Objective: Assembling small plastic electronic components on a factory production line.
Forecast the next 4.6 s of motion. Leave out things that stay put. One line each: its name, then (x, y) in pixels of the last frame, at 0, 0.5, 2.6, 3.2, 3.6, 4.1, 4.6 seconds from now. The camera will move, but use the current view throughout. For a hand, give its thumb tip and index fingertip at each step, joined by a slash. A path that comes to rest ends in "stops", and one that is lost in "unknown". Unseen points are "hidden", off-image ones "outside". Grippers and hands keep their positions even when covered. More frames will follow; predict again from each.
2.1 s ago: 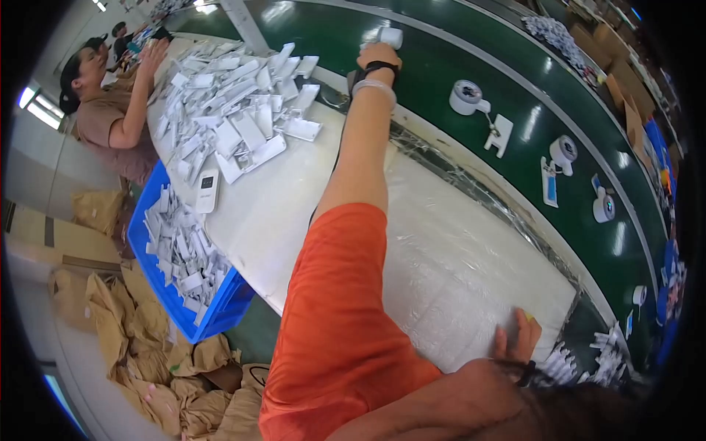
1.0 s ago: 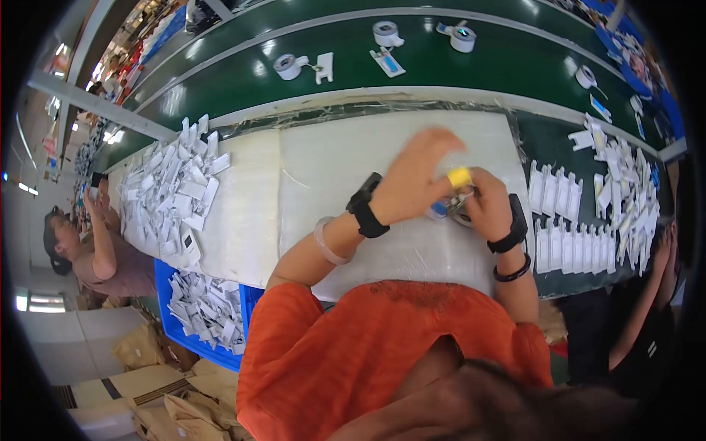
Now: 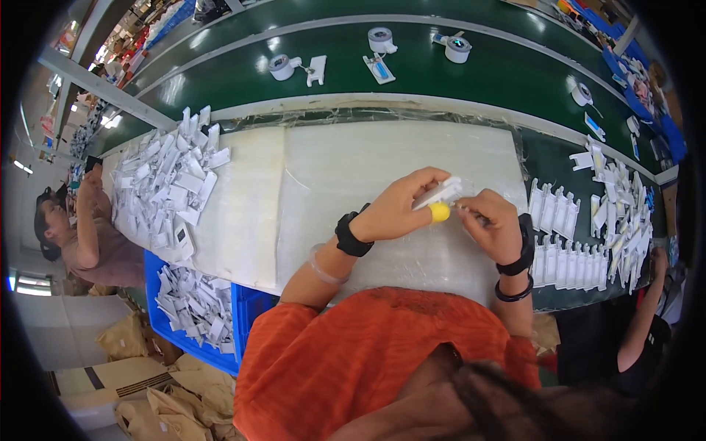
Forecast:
white mini fan with wired handle: (452, 201) (438, 189) (457, 186) (375, 67) stops
white mini fan with wired handle: (293, 68) (293, 68) (293, 68) (293, 68) (240, 73) (337, 97) (447, 202)
left hand: (439, 208)/(451, 178) (441, 195)/(453, 182) (426, 161)/(443, 163) (327, 68)/(323, 66) (270, 78)/(256, 81) (327, 131)/(333, 112) (431, 171)/(428, 141)
right hand: (462, 217)/(459, 205) (467, 201)/(468, 188) (480, 191)/(484, 181) (475, 191)/(473, 184) (460, 196)/(458, 190) (464, 198)/(462, 184) (450, 204)/(456, 207)

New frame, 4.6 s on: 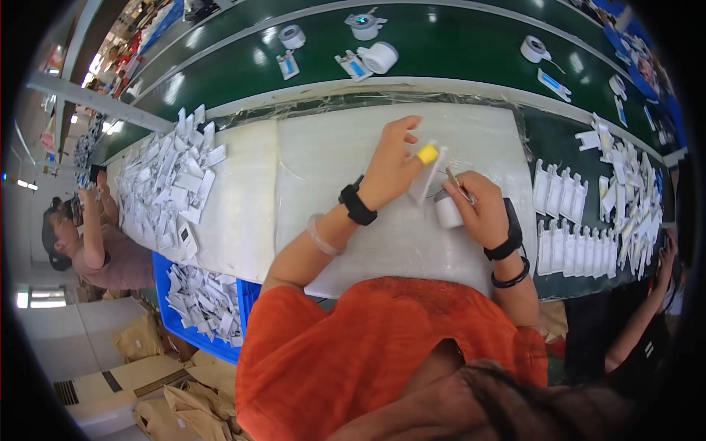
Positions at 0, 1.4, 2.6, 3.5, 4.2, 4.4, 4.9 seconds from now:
white mini fan with wired handle: (439, 193) (449, 176) (448, 175) (446, 173) (450, 175) (447, 173) (411, 130)
left hand: (428, 157)/(423, 126) (443, 173)/(457, 163) (450, 198)/(463, 174) (457, 198)/(462, 175) (456, 202)/(466, 177) (452, 199)/(463, 180) (394, 94)/(406, 96)
right hand: (449, 191)/(456, 193) (470, 187)/(474, 175) (468, 193)/(469, 183) (468, 195)/(467, 184) (467, 200)/(465, 189) (464, 199)/(463, 190) (460, 191)/(464, 170)

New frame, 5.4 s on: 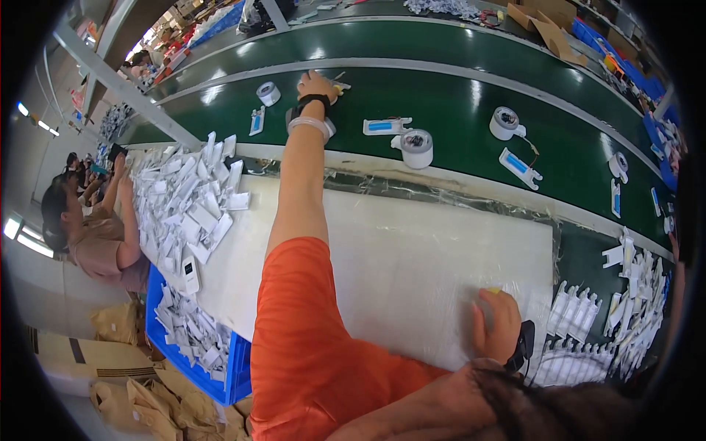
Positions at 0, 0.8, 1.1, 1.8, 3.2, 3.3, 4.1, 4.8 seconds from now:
white mini fan with lit display: (325, 84) (500, 307) (522, 351) (517, 328) (504, 311) stops
left hand: (343, 87)/(323, 76) (470, 288)/(486, 241) (480, 302)/(503, 260) (486, 313)/(500, 291) (479, 284)/(502, 266) (481, 291)/(503, 270) (488, 313)/(508, 291) (486, 320)/(512, 291)
right hand: (478, 309)/(485, 293) (521, 292)/(499, 274) (520, 287)/(499, 280) (511, 308)/(520, 295) (509, 307)/(515, 300) (510, 307)/(519, 301) (503, 312)/(510, 307) (504, 315)/(509, 308)

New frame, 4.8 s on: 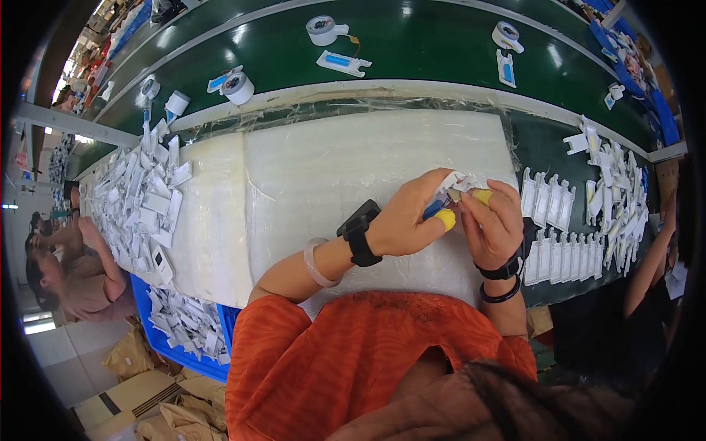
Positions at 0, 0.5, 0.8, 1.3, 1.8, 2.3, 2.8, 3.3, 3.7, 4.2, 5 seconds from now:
white mini fan with lit display: (455, 192) (459, 190) (457, 189) (351, 110) (189, 89) stops
white mini fan with wired handle: (331, 43) (331, 43) (331, 43) (331, 43) (331, 43) (328, 46) (431, 189) (419, 197) (438, 193) (451, 188) (456, 188)
left hand: (444, 214)/(464, 178) (458, 210)/(462, 181) (448, 203)/(457, 182) (325, 84)/(339, 78) (289, 60)/(279, 45) (331, 47)/(345, 53) (450, 195)/(454, 179) (423, 206)/(433, 167) (438, 171)/(452, 174) (442, 194)/(458, 172) (446, 204)/(457, 183)
right hand: (464, 206)/(465, 195) (466, 208)/(467, 195) (461, 208)/(463, 198) (463, 197)/(463, 184) (458, 193)/(457, 182) (455, 198)/(454, 186) (465, 194)/(466, 183) (454, 228)/(447, 216) (468, 195)/(474, 186) (463, 199)/(468, 190) (461, 202)/(467, 194)

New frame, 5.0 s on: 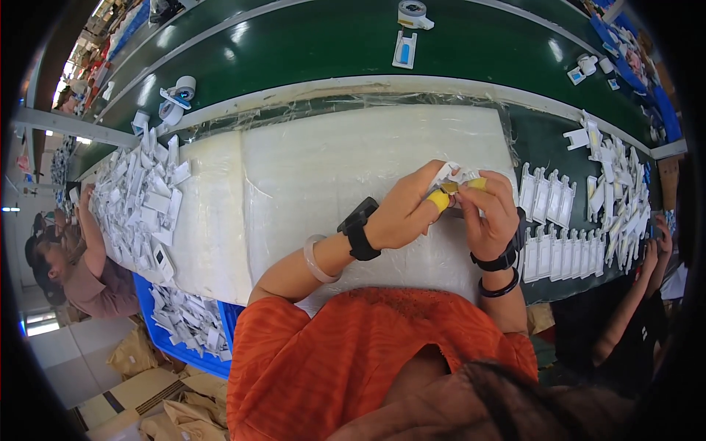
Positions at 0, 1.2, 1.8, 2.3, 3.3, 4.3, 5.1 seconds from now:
white mini fan with lit display: (182, 90) (182, 90) (182, 90) (182, 90) (176, 94) (225, 93) (305, 95)
white mini fan with wired handle: (451, 184) (452, 186) (455, 193) (366, 147) (187, 92) stops
left hand: (441, 200)/(453, 178) (445, 199)/(455, 178) (449, 207)/(462, 181) (368, 107)/(382, 108) (185, 102)/(185, 95) (234, 94)/(223, 81) (308, 74)/(301, 66)
right hand: (458, 198)/(463, 190) (458, 201)/(460, 190) (459, 204)/(457, 197) (455, 194)/(461, 178) (452, 191)/(450, 179) stops

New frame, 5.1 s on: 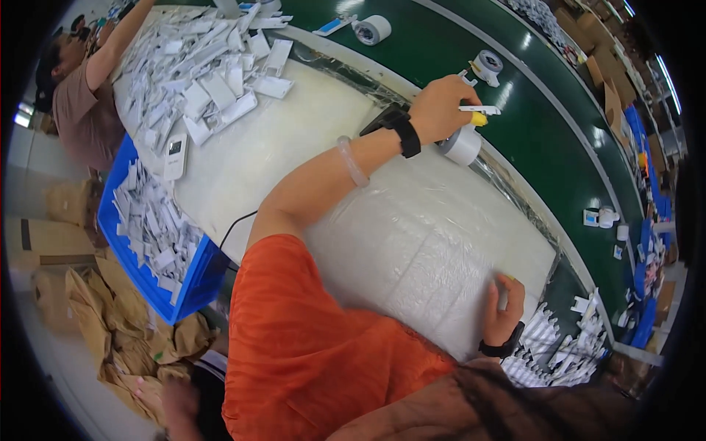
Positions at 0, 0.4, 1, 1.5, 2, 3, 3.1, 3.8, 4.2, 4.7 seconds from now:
white mini fan with lit display: (466, 135) (467, 140) (489, 147) (501, 222) (479, 221) (504, 142) (498, 131) (456, 66) stops
white mini fan with wired handle: (483, 69) (483, 69) (483, 69) (483, 69) (483, 69) (483, 69) (483, 69) (389, 25) (486, 100) (506, 280)
left hand: (476, 118)/(475, 105) (481, 124)/(484, 118) (489, 147)/(496, 139) (466, 261)/(487, 257) (436, 248)/(475, 250) (489, 127)/(491, 113) (488, 109)/(488, 96) (395, 25)/(388, 22) (532, 101)/(537, 92) (529, 294)/(540, 281)
right hand: (495, 288)/(501, 278) (497, 286)/(503, 277) (499, 288)/(503, 279) (490, 291)/(499, 280) (479, 293)/(495, 281) (478, 294)/(490, 281) (478, 295)/(490, 282) (481, 290)/(490, 279) (487, 291)/(497, 278) (515, 297)/(520, 290)

